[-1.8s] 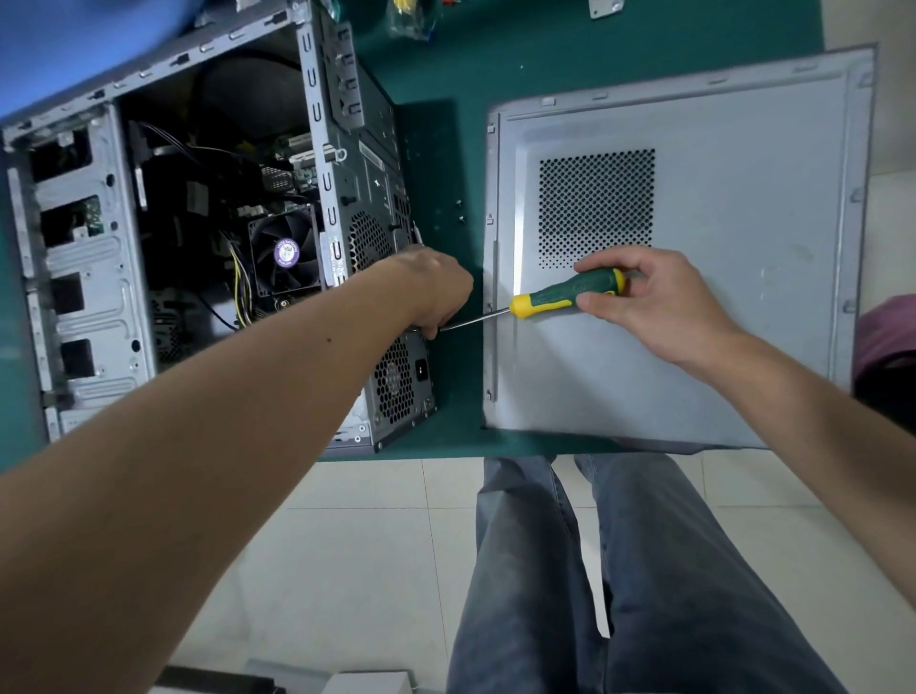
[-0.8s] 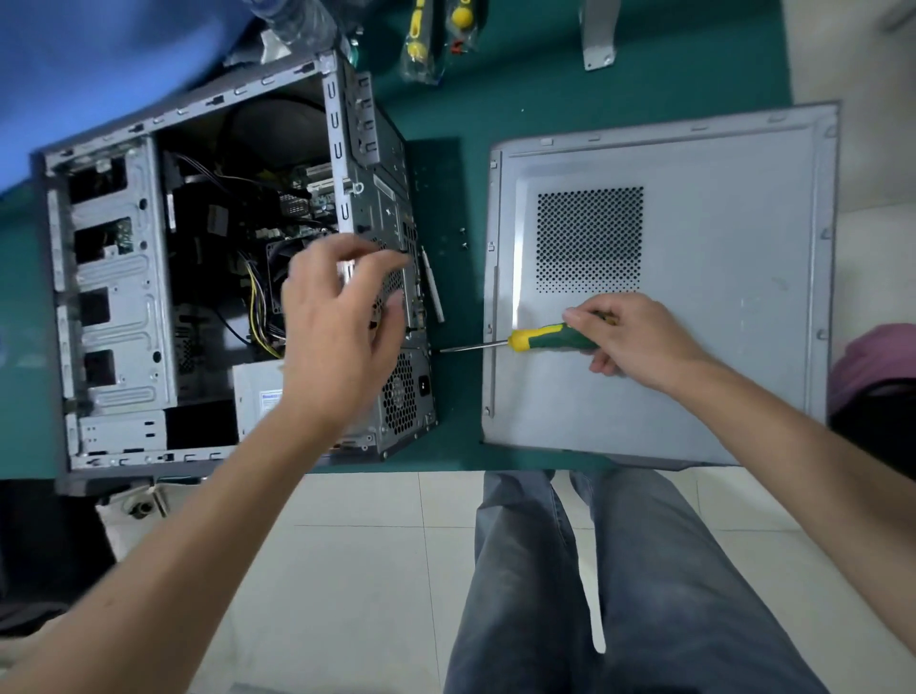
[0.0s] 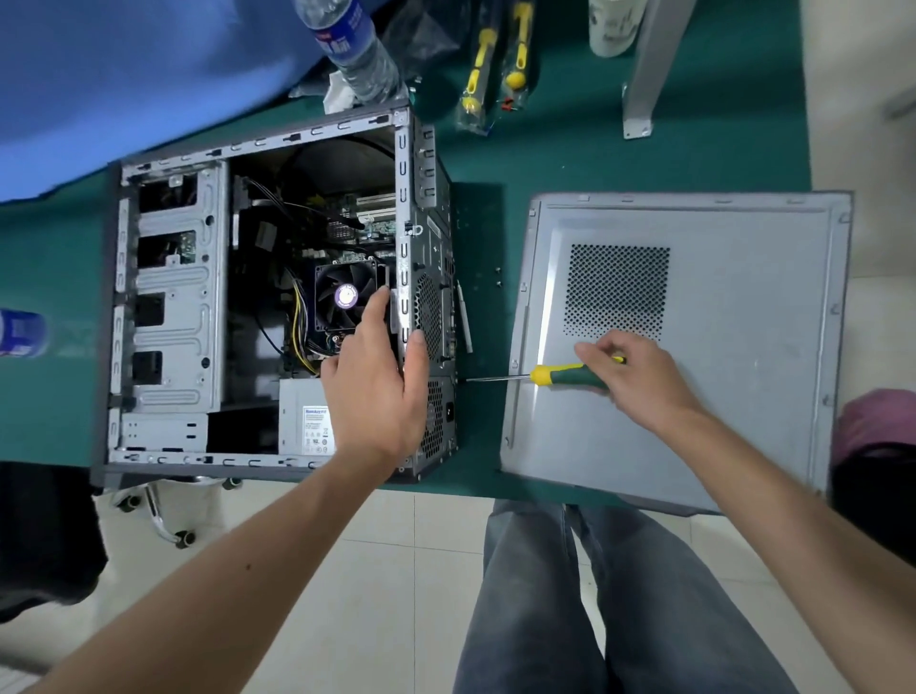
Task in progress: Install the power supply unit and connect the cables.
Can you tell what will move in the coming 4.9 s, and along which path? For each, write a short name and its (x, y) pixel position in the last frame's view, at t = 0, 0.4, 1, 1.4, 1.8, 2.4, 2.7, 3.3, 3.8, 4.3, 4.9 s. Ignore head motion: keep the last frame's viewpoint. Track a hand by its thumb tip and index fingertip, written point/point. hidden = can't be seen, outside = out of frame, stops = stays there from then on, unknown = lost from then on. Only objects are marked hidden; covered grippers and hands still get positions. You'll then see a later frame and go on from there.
right hand: (578, 346)/(589, 368) (573, 340)/(586, 366) (577, 352)/(585, 350) (578, 362)/(588, 355) (580, 357)/(584, 354) (583, 356)/(586, 367) (580, 364)/(586, 351) (577, 356)/(582, 368) (578, 352)/(584, 368) (587, 370)/(587, 356) (580, 366)/(582, 366)

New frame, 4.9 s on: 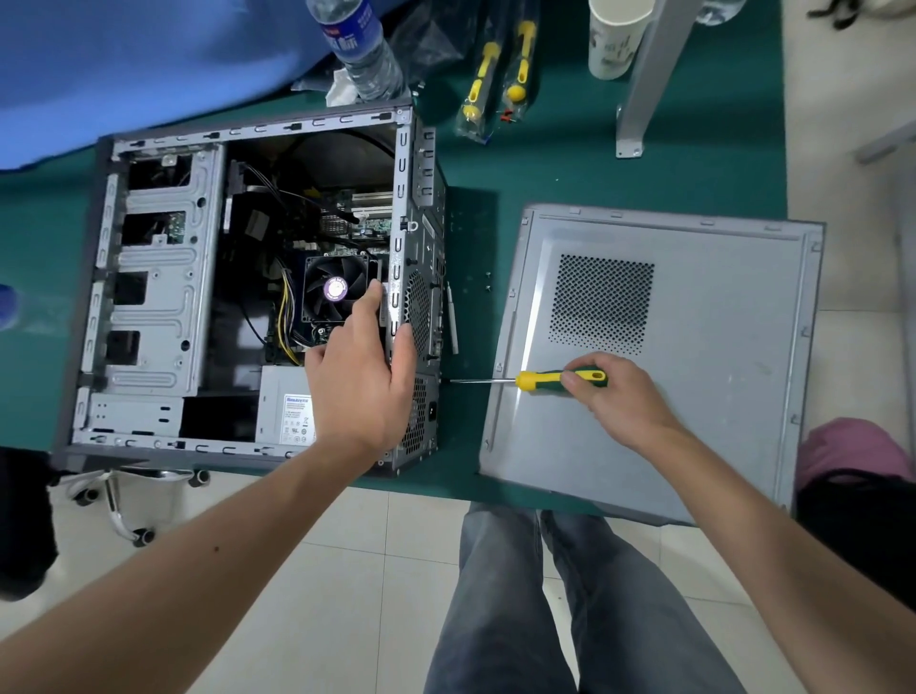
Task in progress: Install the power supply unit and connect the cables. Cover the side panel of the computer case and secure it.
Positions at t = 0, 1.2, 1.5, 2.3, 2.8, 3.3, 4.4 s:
green and yellow screwdriver: (535, 381) (537, 375) (489, 370) (448, 364) stops
computer case side panel: (653, 362) (653, 362) (653, 362) (653, 362) (639, 365) (686, 347) (885, 45)
left hand: (398, 322)/(374, 284) (399, 328)/(375, 289) (401, 326)/(378, 286) (397, 326)/(374, 285) (401, 334)/(374, 290) (441, 429)/(515, 365) (492, 72)/(450, 65)
right hand: (564, 370)/(565, 371) (563, 384)/(555, 387) (490, 390)/(487, 385) (524, 435)/(530, 409) (596, 497)/(572, 490) (638, 497)/(646, 487) outside

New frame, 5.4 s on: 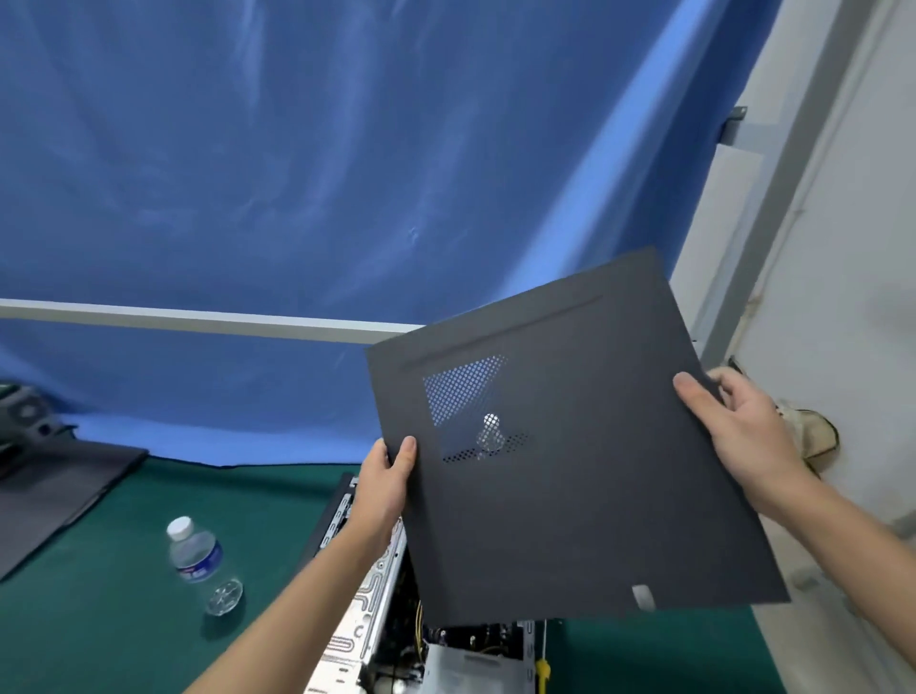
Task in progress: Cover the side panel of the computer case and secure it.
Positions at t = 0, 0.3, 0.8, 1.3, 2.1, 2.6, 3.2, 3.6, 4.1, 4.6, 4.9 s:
computer case side panel: (561, 458) (539, 499) (547, 510) (532, 578) (492, 613) stops
left hand: (411, 440)/(420, 441) (402, 439)/(399, 446) (420, 454)/(433, 433) (426, 538)/(418, 509) (408, 570)/(392, 530) (408, 569)/(392, 530) (409, 573)/(388, 535) (408, 573)/(388, 539) (405, 572)/(387, 542) (411, 572)/(391, 538) (402, 570)/(387, 537)
right hand: (680, 375)/(677, 391) (666, 442)/(668, 422) (684, 473)/(692, 449) (645, 533)/(649, 515) (581, 573)/(594, 556) (584, 581)/(595, 562) (586, 585)/(597, 565) (586, 582)/(595, 561) (585, 580)/(591, 558) (591, 587)/(600, 565) (584, 580)/(594, 559)

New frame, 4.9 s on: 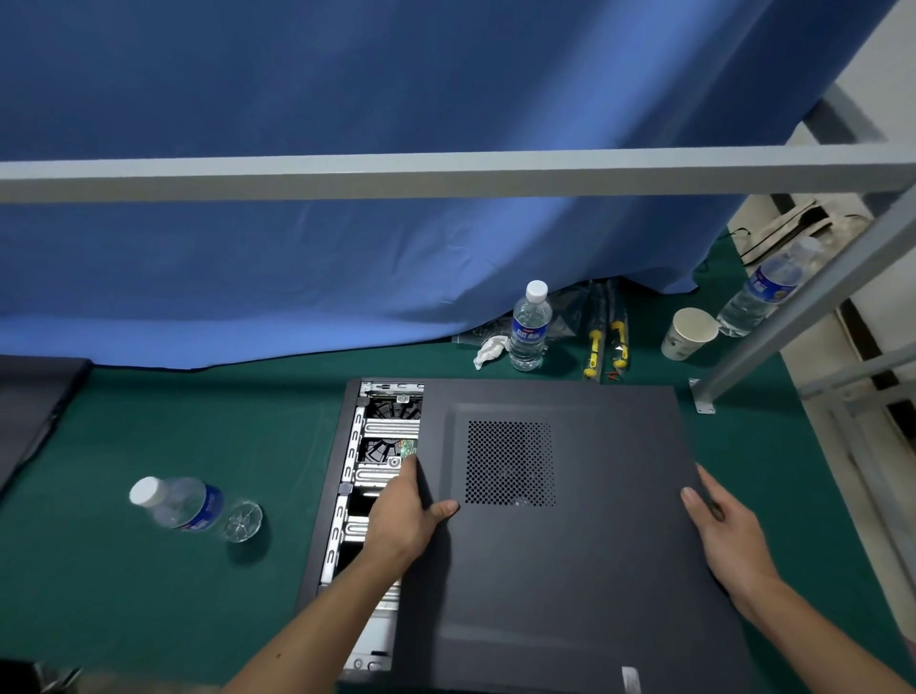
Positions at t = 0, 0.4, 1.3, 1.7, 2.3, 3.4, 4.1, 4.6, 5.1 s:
computer case side panel: (560, 522) (559, 523) (562, 528) (560, 524) (592, 544) (585, 529) (594, 535) (572, 529) (569, 530)
left hand: (454, 501)/(425, 460) (445, 510)/(419, 473) (439, 513)/(418, 481) (435, 514)/(415, 481) (468, 516)/(446, 486) (455, 510)/(431, 490) (464, 512)/(433, 495) (441, 507)/(411, 524) (440, 509)/(411, 521)
right hand: (684, 490)/(688, 459) (683, 492)/(689, 460) (692, 498)/(693, 463) (689, 496)/(691, 463) (724, 524)/(726, 491) (708, 497)/(712, 466) (720, 503)/(724, 472) (697, 499)/(697, 463) (696, 505)/(697, 468)

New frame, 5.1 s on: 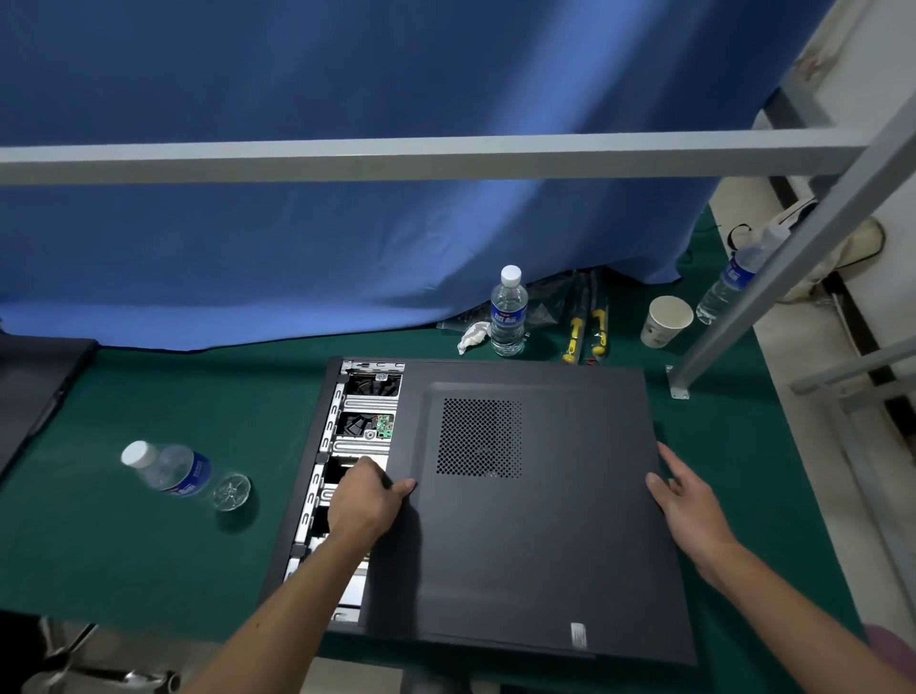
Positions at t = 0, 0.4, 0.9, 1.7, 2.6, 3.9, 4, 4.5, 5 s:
computer case side panel: (527, 498) (523, 495) (520, 495) (562, 503) (491, 501) (473, 492) (472, 492) (463, 491) (477, 491)
left hand: (407, 475)/(379, 486) (404, 473)/(376, 483) (400, 473)/(375, 481) (440, 476)/(413, 480) (375, 477)/(349, 487) (358, 472)/(333, 478) (360, 470)/(332, 478) (365, 471)/(327, 480) (386, 462)/(347, 465)
right hand: (648, 477)/(653, 444) (646, 474)/(651, 441) (647, 477)/(651, 443) (698, 486)/(701, 451) (619, 488)/(627, 454) (595, 475)/(602, 441) (594, 476)/(603, 443) (591, 476)/(599, 444) (587, 465)/(605, 428)

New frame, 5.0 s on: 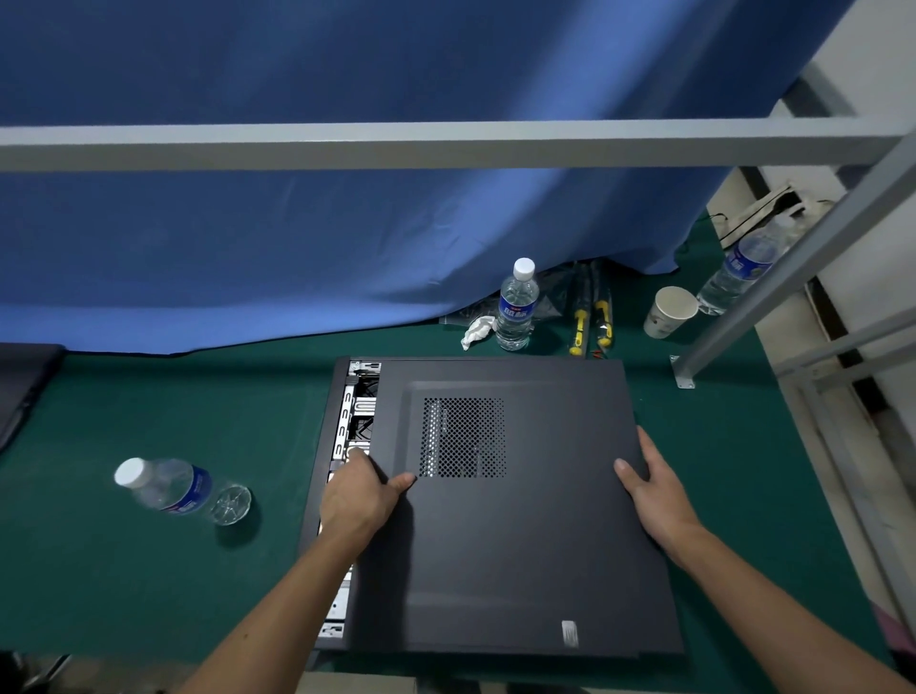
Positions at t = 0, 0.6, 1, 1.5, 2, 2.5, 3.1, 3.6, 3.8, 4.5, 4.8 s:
computer case side panel: (508, 494) (512, 496) (502, 495) (485, 493) (475, 495) (475, 495) (478, 491) (476, 490) stops
left hand: (410, 469)/(368, 474) (412, 470)/(369, 469) (401, 468)/(355, 464) (387, 467)/(340, 466) (374, 468)/(326, 471) (371, 457)/(323, 459) (375, 444)/(333, 436) (379, 484)/(336, 473) (373, 482)/(333, 472) (376, 514)/(323, 493) (382, 532)/(316, 513)
right hand: (619, 461)/(632, 422) (625, 465)/(639, 430) (610, 461)/(626, 427) (594, 463)/(610, 430) (575, 456)/(606, 428) (573, 454)/(602, 416) (557, 431)/(592, 396) (577, 487)/(625, 471) (572, 487)/(616, 465) (573, 506)/(610, 472) (582, 521)/(616, 482)

